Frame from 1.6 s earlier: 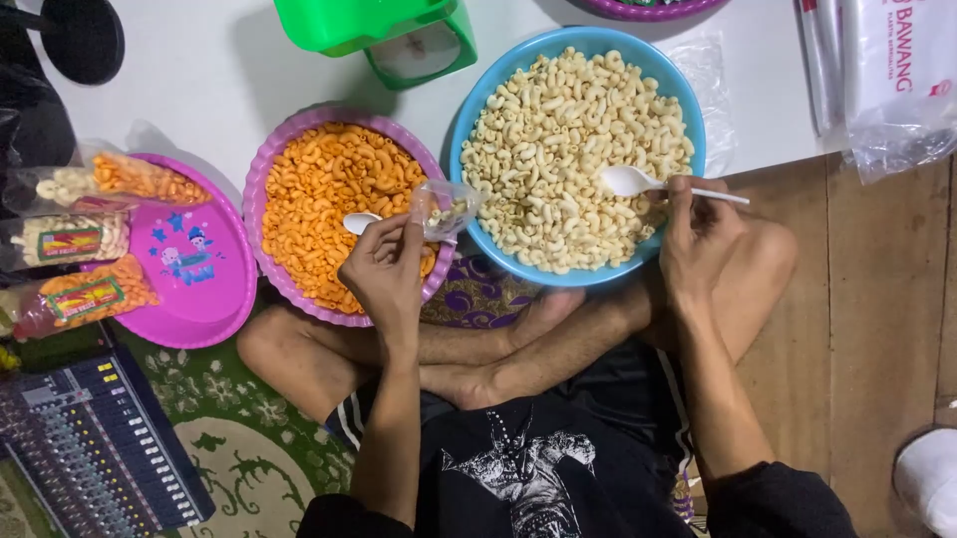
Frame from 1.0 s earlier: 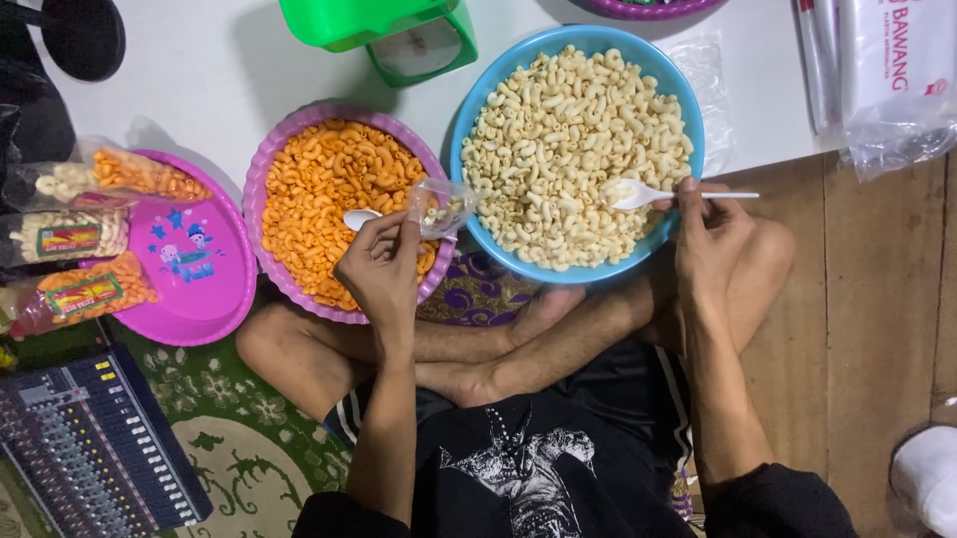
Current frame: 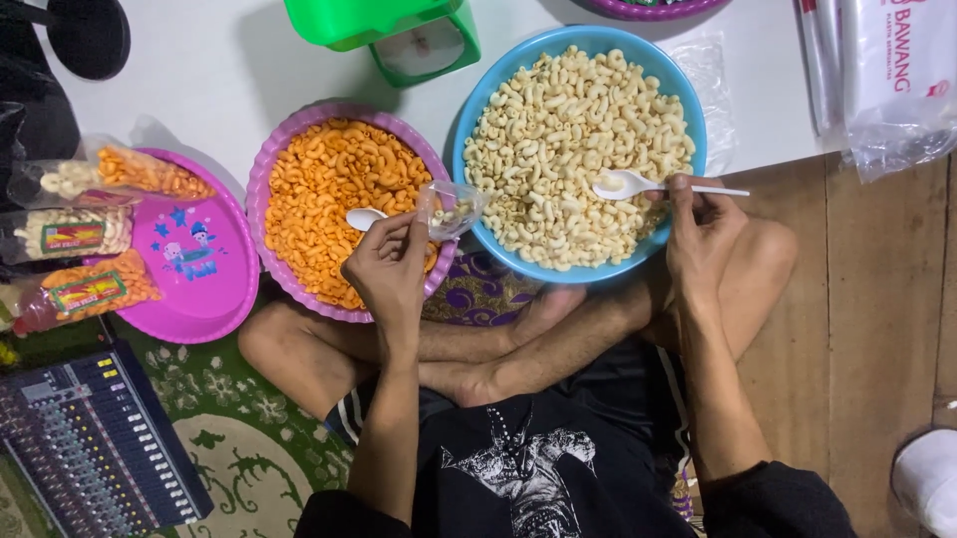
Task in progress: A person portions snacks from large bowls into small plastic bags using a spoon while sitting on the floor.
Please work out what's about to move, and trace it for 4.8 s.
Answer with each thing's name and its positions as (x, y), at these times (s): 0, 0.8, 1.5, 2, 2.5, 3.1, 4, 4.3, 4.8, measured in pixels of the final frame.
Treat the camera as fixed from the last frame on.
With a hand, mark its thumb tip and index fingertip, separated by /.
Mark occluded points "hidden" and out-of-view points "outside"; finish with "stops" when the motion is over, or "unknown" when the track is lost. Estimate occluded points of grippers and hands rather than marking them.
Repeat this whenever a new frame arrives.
white plastic spoon: (664, 187) (658, 182) (646, 172) (664, 179) (673, 185) (625, 221) (703, 228) (715, 241) (690, 215)
small clear plastic bag of pale snacks: (452, 209) (453, 208) (461, 209) (464, 213) (482, 204) (553, 211) (512, 230) (449, 233) (449, 238)
left hand: (418, 224)/(417, 217) (422, 224)/(422, 216) (426, 221)/(425, 214) (429, 225)/(429, 219) (448, 212)/(447, 207) (516, 213)/(515, 210) (476, 238)/(476, 232) (421, 247)/(419, 240) (427, 250)/(427, 243)
right hand: (672, 172)/(660, 185) (671, 163)/(661, 176) (654, 162)/(642, 186) (669, 164)/(654, 176) (693, 169)/(675, 181) (621, 218)/(627, 217) (717, 223)/(705, 227) (726, 233)/(725, 243) (716, 207)/(693, 216)

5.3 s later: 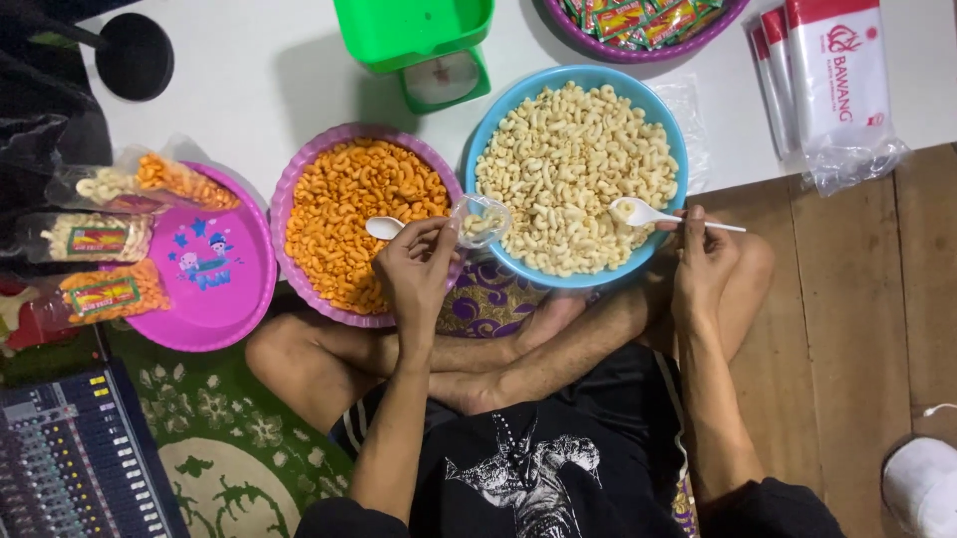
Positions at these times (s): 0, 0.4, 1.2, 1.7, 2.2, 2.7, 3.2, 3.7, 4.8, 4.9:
white plastic spoon: (673, 218) (684, 211) (606, 230) (697, 199) (674, 207) (676, 205) (623, 217) (586, 236) (669, 202) (656, 199)
small clear plastic bag of pale snacks: (480, 221) (514, 210) (546, 211) (518, 205) (494, 197) (495, 201) (547, 208) (541, 217) (464, 198) (466, 197)
left hand: (456, 226)/(454, 225) (486, 212)/(482, 210) (518, 209)/(516, 210) (492, 204)/(490, 204) (469, 198)/(466, 199) (473, 199)/(468, 200) (522, 207)/(520, 206) (517, 214)/(514, 215) (437, 203)/(438, 203) (438, 202)/(438, 203)
right hand: (697, 207)/(676, 217) (710, 199)/(686, 209) (611, 234)/(602, 225) (714, 190)/(699, 199) (684, 201)/(670, 209) (699, 195)/(677, 206) (628, 216)/(618, 223) (586, 238)/(579, 236) (673, 209)/(665, 203) (657, 206)/(651, 201)

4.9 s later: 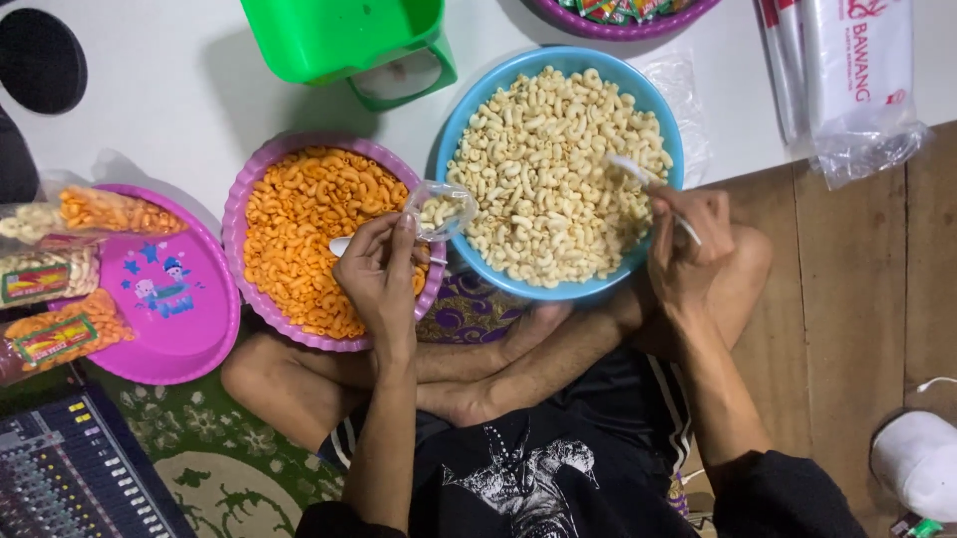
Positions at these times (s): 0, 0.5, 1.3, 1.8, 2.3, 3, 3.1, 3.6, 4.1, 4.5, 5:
white plastic spoon: (656, 191) (571, 201) (573, 214) (560, 236) (626, 220) (652, 160) (653, 161) (684, 174) (605, 239) (642, 238) (672, 256)
small clear plastic bag of pale snacks: (440, 209) (427, 215) (420, 208) (431, 213) (456, 207) (477, 193) (477, 192) (482, 199) (541, 214) (535, 215) (433, 229)
left hand: (408, 219)/(409, 218) (398, 224)/(398, 222) (388, 221)/(391, 217) (401, 227)/(403, 223) (426, 216)/(428, 216) (449, 197)/(448, 199) (449, 197)/(448, 199) (455, 206)/(453, 203) (510, 215)/(509, 213) (504, 215)/(504, 213) (396, 238)/(402, 238)
right hand: (657, 200)/(650, 192) (567, 207)/(566, 199) (576, 226)/(570, 218) (559, 242)/(555, 236) (634, 222)/(623, 222) (663, 146)/(645, 158) (662, 145)/(645, 160) (706, 157)/(679, 172) (607, 237)/(602, 228) (658, 237)/(647, 231) (691, 249)/(677, 254)

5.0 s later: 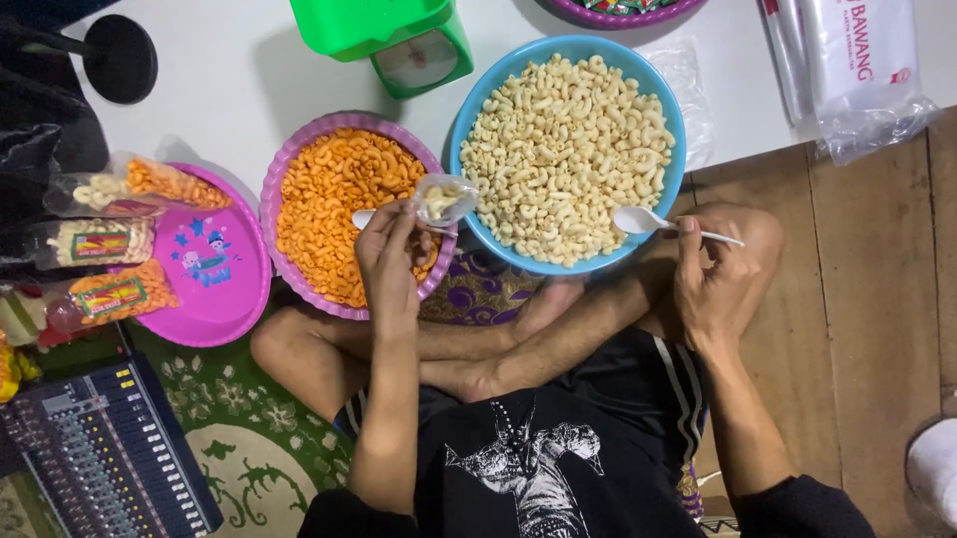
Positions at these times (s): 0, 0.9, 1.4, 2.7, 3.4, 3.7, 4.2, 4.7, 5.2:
white plastic spoon: (674, 227) (655, 211) (653, 209) (614, 227) (620, 239) (629, 250) (619, 256) (590, 257) (629, 261)
small clear plastic bag of pale snacks: (444, 200) (450, 209) (515, 211) (510, 245) (519, 263) (528, 279) (538, 260) (525, 262) (534, 278)
left hand: (410, 207)/(415, 207) (422, 211)/(425, 211) (485, 204)/(487, 202) (493, 233)/(491, 230) (502, 267)/(494, 213) (555, 314)/(538, 236) (555, 296)/(534, 258) (552, 281)/(529, 245) (538, 283)/(523, 262)
right hand: (692, 219)/(680, 226) (674, 200)/(655, 207) (676, 195)/(654, 206) (577, 242)/(578, 244) (582, 258)/(577, 273) (590, 277)/(583, 284) (588, 276)/(577, 253) (546, 297)/(542, 288) (582, 287)/(580, 292)

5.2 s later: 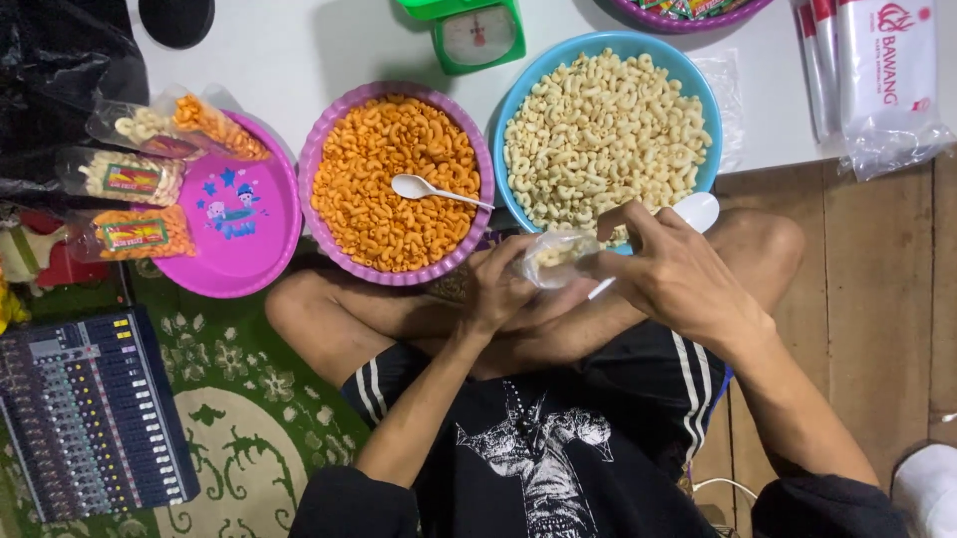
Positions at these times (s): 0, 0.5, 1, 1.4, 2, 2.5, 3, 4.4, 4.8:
white plastic spoon: (658, 244) (708, 202) (697, 183) (688, 177) (709, 184) (612, 255) (631, 260) (692, 200) (692, 209)
small clear plastic bag of pale snacks: (558, 259) (536, 234) (487, 172) (481, 167) (518, 185) (565, 231) (567, 248) (454, 185) (448, 185)
left hand: (557, 268)/(545, 245) (554, 258)/(539, 214) (519, 191)/(491, 163) (520, 182)/(480, 161) (541, 218)/(518, 178) (586, 262)/(579, 209) (589, 277)/(571, 228) (495, 183)/(457, 163) (487, 181)/(450, 165)
right hand: (608, 267)/(606, 270) (744, 176)/(703, 191) (716, 188)/(704, 184) (705, 173)/(681, 179) (746, 183)/(716, 182) (615, 284)/(603, 254) (636, 291)/(629, 269) (708, 194)/(683, 202) (720, 197)/(691, 208)

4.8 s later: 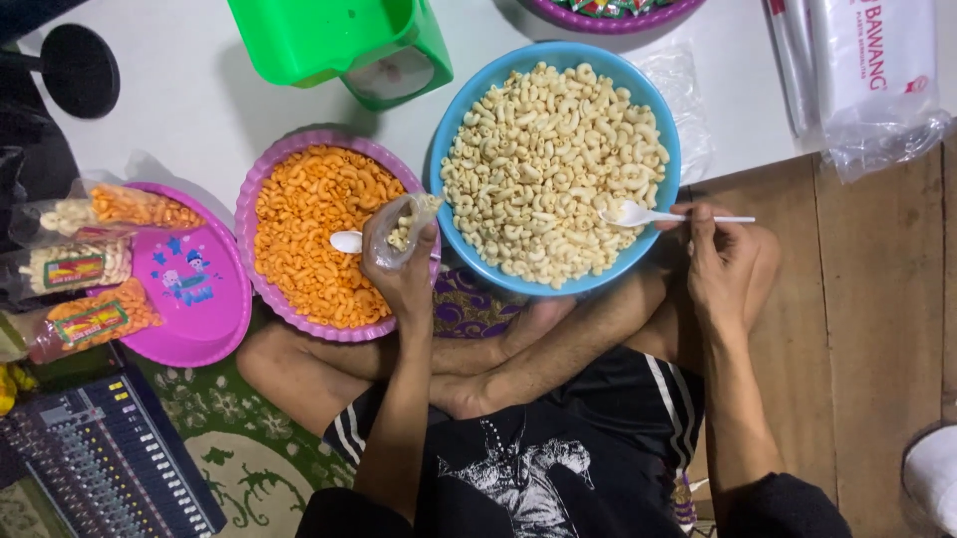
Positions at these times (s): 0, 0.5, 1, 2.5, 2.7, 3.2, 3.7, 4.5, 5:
white plastic spoon: (673, 218) (675, 218) (637, 206) (593, 302) (606, 299) (602, 306) (594, 305) (686, 209) (650, 202)
small clear plastic bag of pale snacks: (401, 229) (400, 232) (405, 235) (546, 275) (548, 276) (548, 277) (544, 273) (433, 235) (382, 225)
left hand: (440, 221)/(403, 202) (438, 226)/(401, 206) (446, 228)/(411, 209) (570, 306)/(559, 257) (569, 311)/(556, 253) (569, 303)/(555, 257) (566, 299)/(554, 255) (465, 236)/(442, 205) (422, 218)/(379, 195)
right hand: (703, 205)/(673, 216) (705, 209)/(674, 215) (641, 201)/(625, 205) (609, 323)/(589, 308) (625, 326)/(601, 304) (611, 322)/(597, 311) (594, 312)/(583, 303) (699, 213)/(692, 206) (657, 201)/(639, 200)

